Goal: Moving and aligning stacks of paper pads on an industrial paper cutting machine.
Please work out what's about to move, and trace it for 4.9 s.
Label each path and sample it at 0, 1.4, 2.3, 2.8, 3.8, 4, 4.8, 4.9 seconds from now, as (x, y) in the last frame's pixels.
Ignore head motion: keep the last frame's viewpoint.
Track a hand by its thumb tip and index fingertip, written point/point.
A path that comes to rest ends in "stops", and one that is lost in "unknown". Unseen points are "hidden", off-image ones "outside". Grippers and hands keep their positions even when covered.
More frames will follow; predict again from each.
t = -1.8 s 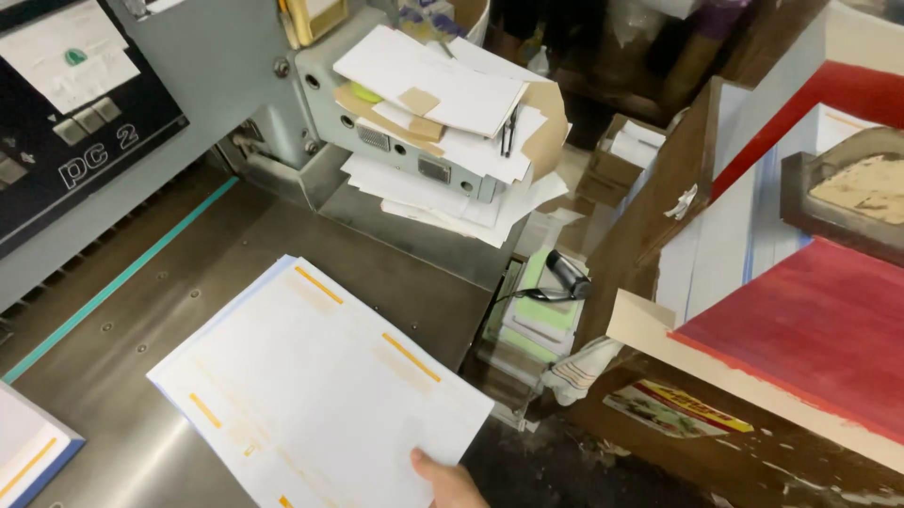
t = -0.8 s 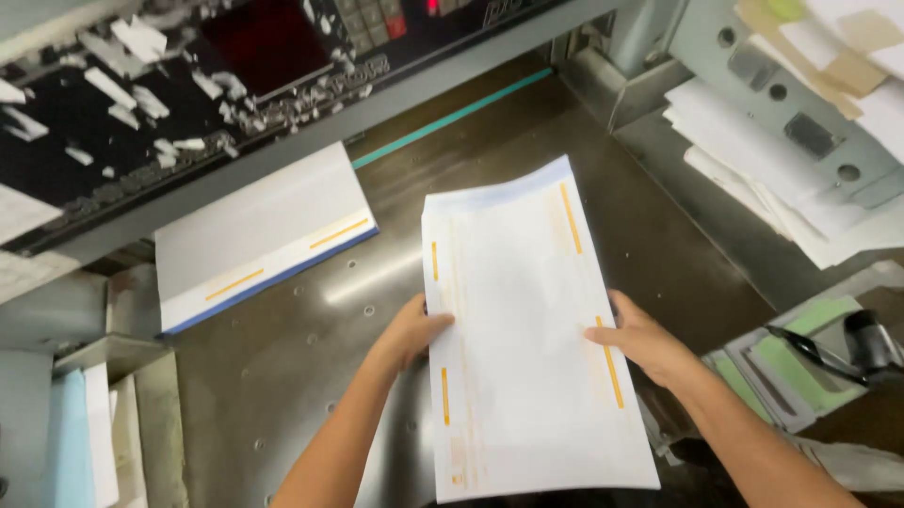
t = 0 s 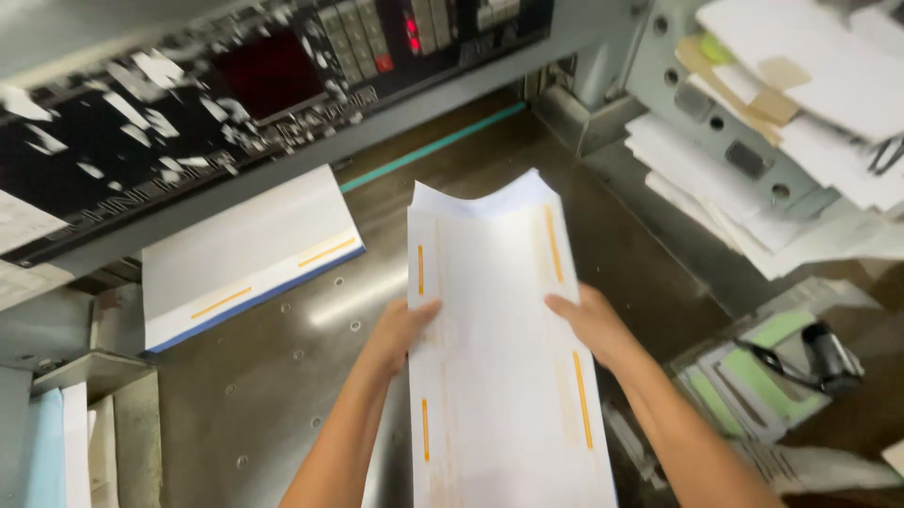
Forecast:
stack of white and blue forms with orange print: (501, 346) (510, 264) (508, 292) (509, 284) (482, 360) (490, 370) (503, 357) (504, 360)
left hand: (436, 304)/(445, 306) (394, 300)/(392, 276) (389, 332)/(378, 300) (390, 327)/(389, 310) unknown
right hand: (549, 299)/(541, 291) (628, 259)/(623, 227) (624, 271)/(617, 230) (616, 277)/(613, 248) (476, 295)/(481, 272) (485, 294)/(489, 267) (629, 351)/(616, 347) (615, 349)/(613, 334)

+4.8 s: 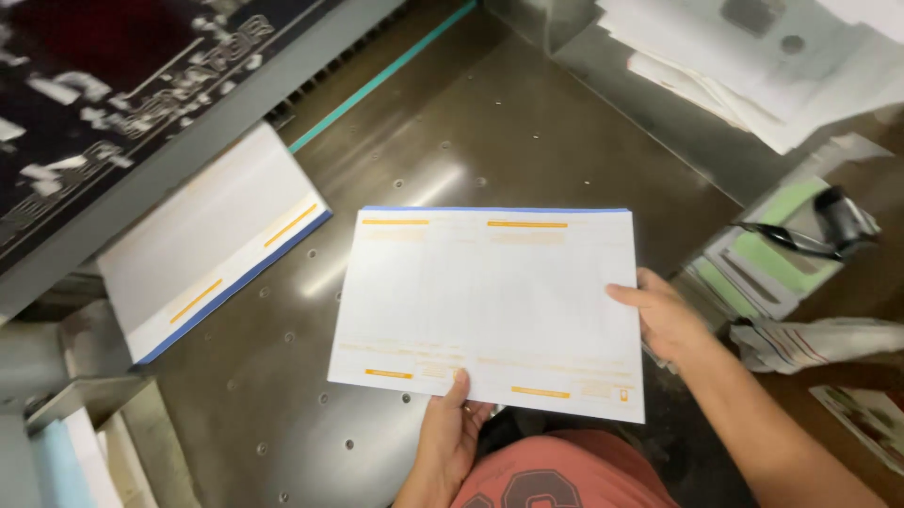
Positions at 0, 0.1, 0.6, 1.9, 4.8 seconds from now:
stack of white and blue forms with orange print: (490, 308) (492, 310) (489, 314) (452, 275) (444, 267)
left hand: (455, 370)/(464, 361) (434, 384)/(443, 375) (346, 318)/(330, 310) (305, 366)/(287, 342) (454, 402)/(413, 366)
right hand: (622, 277)/(609, 273) (606, 278)/(604, 260) (589, 255)/(579, 234) (650, 195)/(638, 156) unknown

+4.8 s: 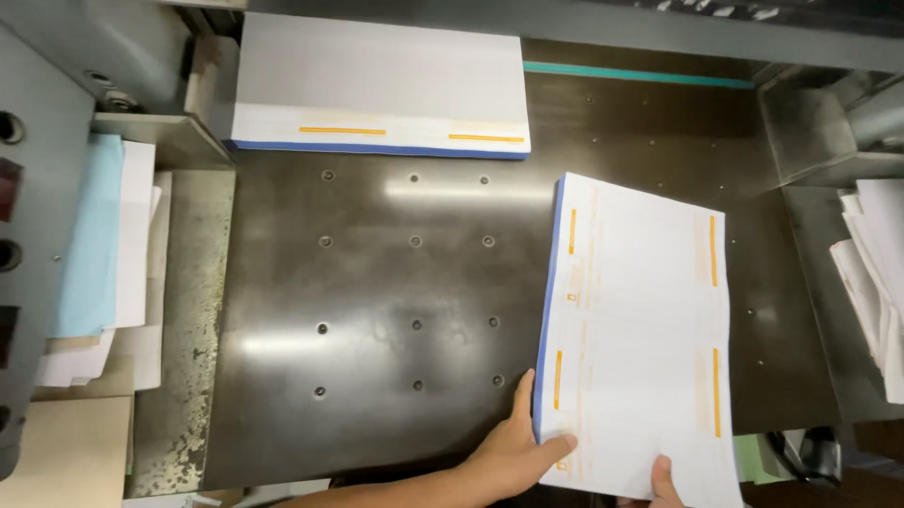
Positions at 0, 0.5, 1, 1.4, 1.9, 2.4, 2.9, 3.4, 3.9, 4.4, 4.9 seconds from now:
stack of white and blue forms with orange print: (638, 339) (580, 361) (529, 408) (465, 449) (468, 434) (416, 200) (401, 150) (364, 124) (351, 101) (349, 77) (363, 69)
left hand: (561, 443)/(519, 374) (473, 421)/(479, 363) outside/(416, 488) outside/(315, 484) outside/(306, 440) (172, 215)/(285, 188) (199, 163)/(283, 132) (211, 163)/(292, 148) (296, 103)/(320, 109) (306, 330)/(306, 313) (318, 317)/(311, 301)

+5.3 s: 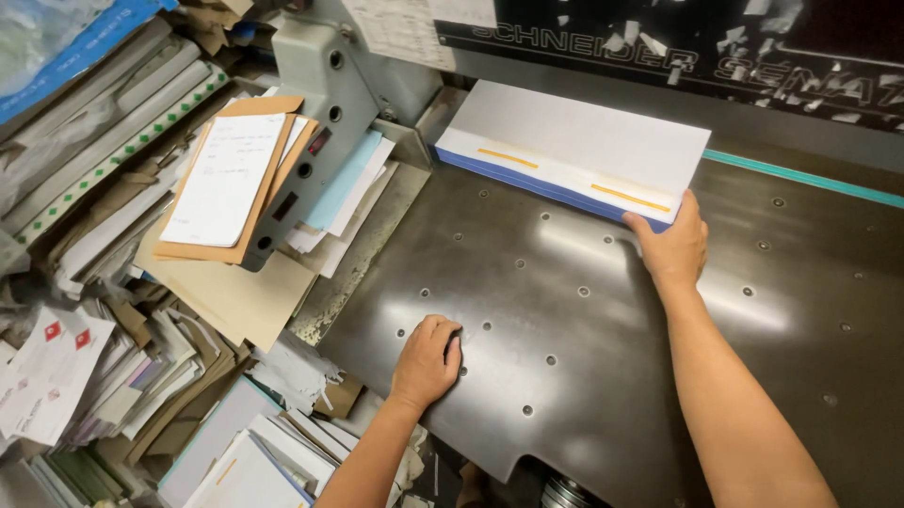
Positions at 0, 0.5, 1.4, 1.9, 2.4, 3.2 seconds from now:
stack of white and blue forms with orange print: (572, 148) (578, 156) (584, 160) (583, 155) (597, 169) (564, 185)
left hand: (456, 344)/(457, 330) (453, 348)/(454, 334) (455, 351)/(456, 338) (453, 352)/(452, 336) (473, 269)/(470, 245) (512, 127)/(504, 117)
right hand: (627, 218)/(688, 189) (685, 172)/(675, 186) (667, 189)/(682, 181) (669, 204)/(682, 194) (697, 203)/(712, 202) (524, 134)/(529, 129)

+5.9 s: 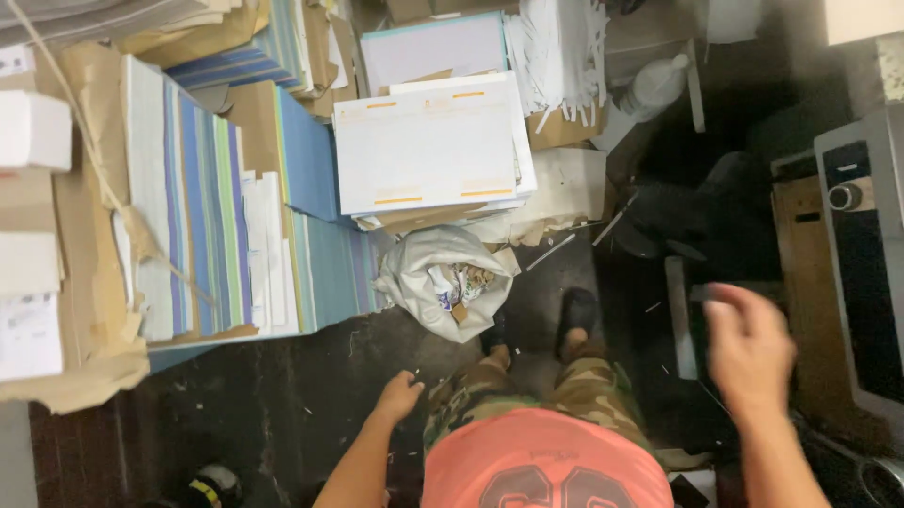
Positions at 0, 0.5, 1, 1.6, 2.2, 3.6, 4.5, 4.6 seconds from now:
stack of white and blue forms with orange print: (425, 150) (425, 150) (452, 202) (407, 193) (431, 184) outside outside outside
left hand: (422, 382)/(411, 373) (465, 397)/(459, 384) unknown
right hand: (722, 306)/(726, 293) (522, 232)/(529, 241) (526, 248)/(533, 248) (437, 239)/(487, 216) (469, 223)/(491, 214) unknown

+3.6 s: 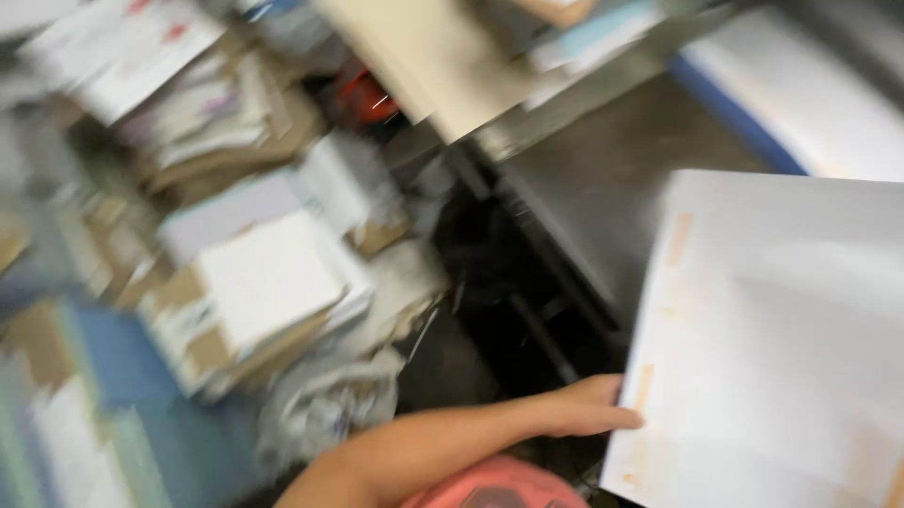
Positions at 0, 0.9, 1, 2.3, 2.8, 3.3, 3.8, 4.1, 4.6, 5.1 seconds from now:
stack of white and blue forms with orange print: (770, 346) (716, 291) (742, 271) (584, 345) (542, 364) (685, 328) (872, 323) outside outside outside
left hand: (637, 424)/(647, 405) (678, 429)/(682, 429) (661, 415)/(667, 418) (637, 268)/(638, 266) (588, 317)/(589, 304) (585, 259)/(587, 258) (631, 203)/(630, 208) (686, 171)/(695, 163) (702, 170)/(708, 147) (706, 171)/(717, 124)

